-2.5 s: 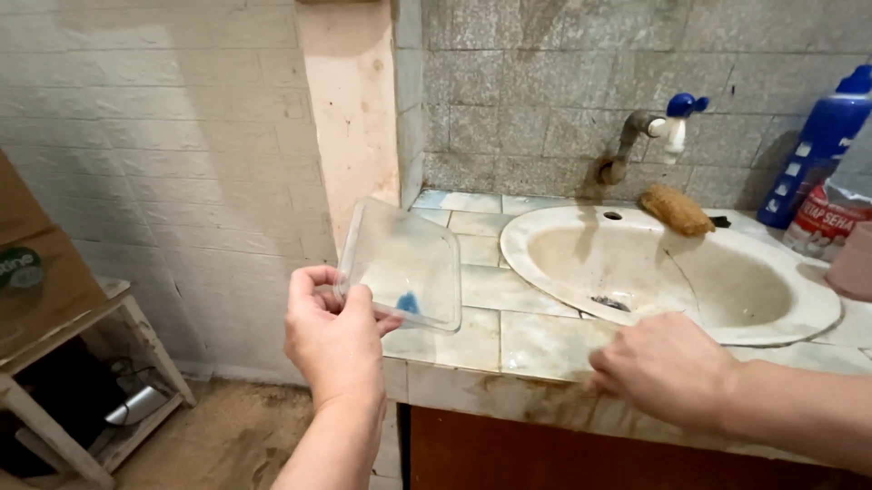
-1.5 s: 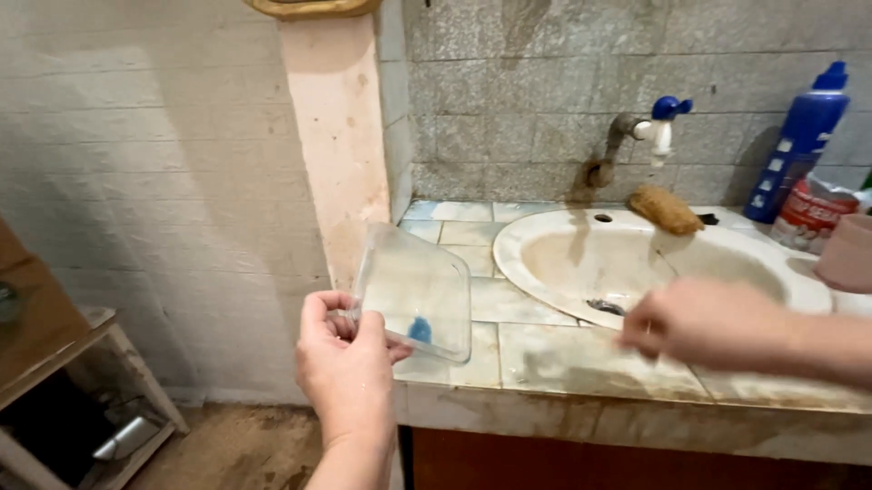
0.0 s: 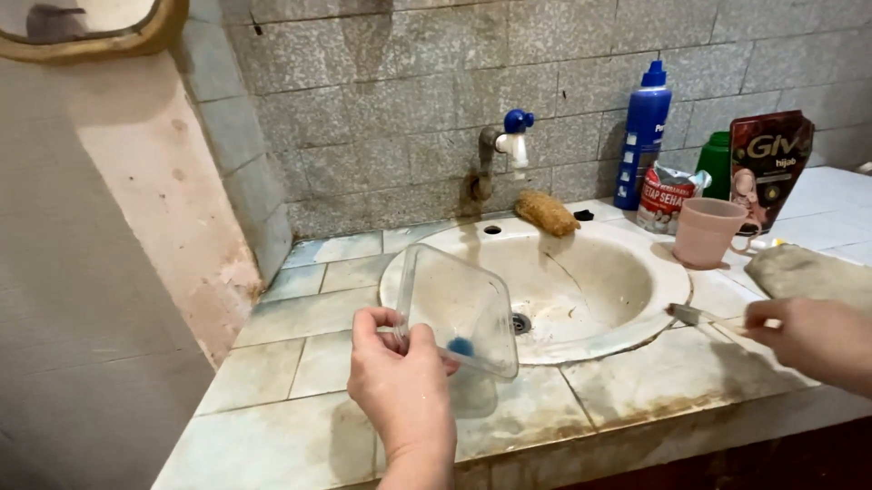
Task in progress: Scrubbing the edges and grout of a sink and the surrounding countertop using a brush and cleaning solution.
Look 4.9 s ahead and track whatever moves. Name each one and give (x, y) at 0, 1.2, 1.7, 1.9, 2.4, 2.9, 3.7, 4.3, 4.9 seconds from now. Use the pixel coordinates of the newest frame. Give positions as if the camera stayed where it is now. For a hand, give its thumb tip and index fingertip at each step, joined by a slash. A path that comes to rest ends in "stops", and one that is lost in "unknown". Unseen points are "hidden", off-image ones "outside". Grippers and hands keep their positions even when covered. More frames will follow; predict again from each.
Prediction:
clear plastic container: (456, 312) (366, 319) (279, 331) (301, 332) (350, 325) (385, 310) (464, 254) (381, 278) (369, 309)
orange toothbrush: (725, 324) (591, 350) (508, 351) (483, 329) (467, 333) (460, 318) (506, 257) (492, 294) (480, 326)
left hand: (422, 330)/(406, 323) (334, 339)/(316, 335) (237, 356)/(216, 354) (258, 352)/(237, 348) (314, 351)/(297, 349) (354, 334)/(339, 327) (428, 258)/(418, 254) (347, 296)/(330, 293) (331, 311)/(311, 315)
right hand: (744, 337)/(747, 338) (604, 360)/(599, 362) (522, 361)/(519, 358) (497, 336)/(493, 332) (487, 326)/(487, 327) (478, 314)/(484, 321) (514, 254)/(510, 252) (494, 265)/(485, 271) (495, 322)/(490, 324)

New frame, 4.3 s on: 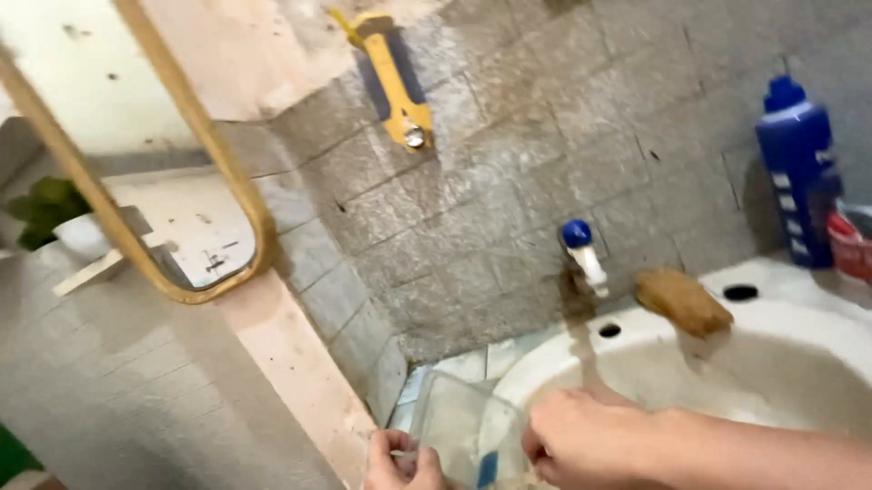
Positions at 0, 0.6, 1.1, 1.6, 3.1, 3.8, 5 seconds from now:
clear plastic container: (466, 433) (432, 488) (433, 447) (492, 404) (441, 403) (448, 411) (549, 416)
orange toothbrush: (584, 478) outside (581, 446) (556, 404) (541, 384) (512, 373) (652, 393)
left hand: (430, 452)/(413, 449) outside (400, 463)/(383, 458) (463, 403)/(455, 397) (414, 418)/(404, 412) (422, 433)/(411, 424) (517, 422)/(509, 415)
right hand: (562, 458)/(555, 460) outside (591, 444)/(593, 442) (558, 398)/(554, 393) (528, 386)/(540, 399) (513, 371)/(519, 387) (669, 404)/(627, 397)

